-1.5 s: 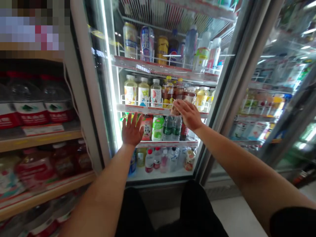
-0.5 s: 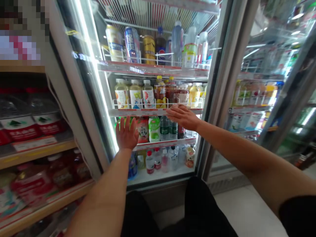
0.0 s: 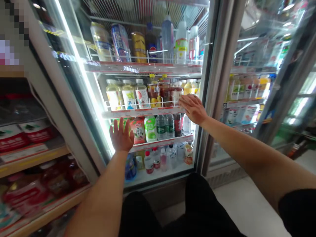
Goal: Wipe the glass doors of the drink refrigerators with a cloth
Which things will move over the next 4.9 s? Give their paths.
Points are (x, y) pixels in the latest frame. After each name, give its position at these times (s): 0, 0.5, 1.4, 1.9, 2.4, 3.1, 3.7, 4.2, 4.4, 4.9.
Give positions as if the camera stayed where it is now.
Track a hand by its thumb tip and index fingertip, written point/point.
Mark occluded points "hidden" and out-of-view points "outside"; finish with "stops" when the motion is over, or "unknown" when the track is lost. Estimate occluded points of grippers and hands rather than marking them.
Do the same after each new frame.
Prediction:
small beige cloth: (183, 103) (190, 104) (166, 108) (160, 104) (156, 104) (150, 108) (154, 94) (148, 92) (144, 107) (156, 100)
right hand: (185, 109)/(176, 102) (192, 109)/(185, 101) (169, 114)/(157, 109) (164, 109)/(152, 103) (159, 111)/(149, 107) (154, 113)/(141, 108) (158, 104)/(146, 95) (152, 104)/(140, 93) (149, 111)/(137, 107) (161, 107)/(149, 101)

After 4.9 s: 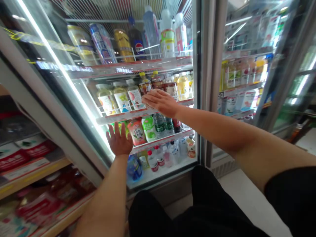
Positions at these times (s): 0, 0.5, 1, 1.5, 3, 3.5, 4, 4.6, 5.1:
small beige cloth: (148, 99) (163, 96) (174, 95) (183, 103) (139, 106) (135, 100) (151, 103) (174, 108) (179, 108)
right hand: (154, 105)/(141, 101) (167, 103)/(156, 97) (179, 103)/(169, 97) (187, 108)/(177, 102) (145, 112)/(131, 107) (141, 109)/(128, 103) (155, 110)/(144, 105) (178, 111)/(167, 108) (183, 110)/(173, 106)

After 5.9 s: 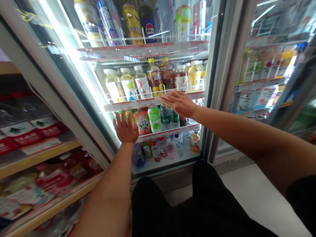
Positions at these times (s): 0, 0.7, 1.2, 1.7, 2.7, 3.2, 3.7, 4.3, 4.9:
small beige cloth: (165, 101) (147, 109) (156, 107) (177, 96) (188, 97) (168, 102) (152, 102) (150, 91) (174, 90)
right hand: (169, 105)/(158, 99) (149, 112)/(141, 109) (160, 109)/(150, 106) (180, 102)/(170, 96) (191, 101)/(182, 96) (171, 105)/(161, 102) (154, 106)/(146, 103) (153, 97)/(143, 92) (177, 94)/(168, 89)

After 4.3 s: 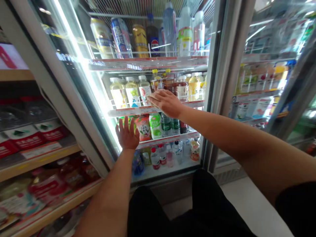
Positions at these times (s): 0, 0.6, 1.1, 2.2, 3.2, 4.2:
small beige cloth: (154, 99) (176, 99) (189, 101) (189, 125) (172, 126) (156, 121)
left hand: (137, 129)/(133, 119) (137, 129)/(132, 119) (137, 129)/(132, 118) (137, 129)/(132, 118) (136, 129)/(133, 119) (160, 138)/(162, 127)
right hand: (156, 104)/(147, 100) (179, 103)/(170, 98) (192, 107)/(183, 101) (192, 129)/(183, 127) (174, 129)/(166, 127) (158, 133)/(150, 125)

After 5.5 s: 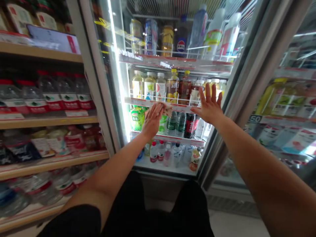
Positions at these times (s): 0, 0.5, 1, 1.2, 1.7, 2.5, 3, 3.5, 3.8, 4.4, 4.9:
small beige cloth: (164, 109) (169, 107) (168, 103) (173, 114) (174, 116) (173, 117) (167, 114) (163, 109) (165, 117) (163, 108) (167, 106)
left hand: (158, 119)/(164, 109) (162, 118)/(170, 108) (161, 115)/(168, 103) (163, 121)/(173, 112) (164, 120)/(174, 112) (162, 122)/(173, 114) (157, 119)/(167, 110) (155, 118)/(163, 108) (156, 122)/(165, 114) (156, 119)/(163, 108) (159, 117)/(167, 106)
right hand: (190, 109)/(199, 88) (189, 112)/(200, 87) (190, 116)/(200, 87) (190, 116)/(200, 88) (190, 116)/(200, 89) stops

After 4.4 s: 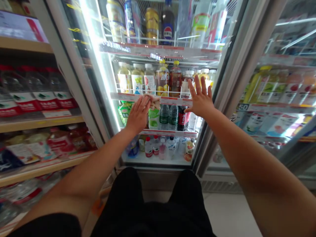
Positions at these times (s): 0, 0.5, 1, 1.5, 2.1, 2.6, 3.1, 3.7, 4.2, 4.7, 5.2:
small beige cloth: (153, 102) (157, 99) (152, 102) (156, 114) (159, 115) (160, 111) (154, 91) (165, 100) (166, 104) (162, 101) (156, 102)
left hand: (147, 114)/(152, 102) (149, 111)/(157, 100) (146, 115)/(153, 103) (148, 123)/(156, 113) (150, 122)/(159, 112) (150, 120)/(160, 110) (148, 105)/(154, 91) (155, 107)/(164, 94) (156, 110)/(165, 98) (152, 107)/(160, 97) (151, 97)/(156, 94)

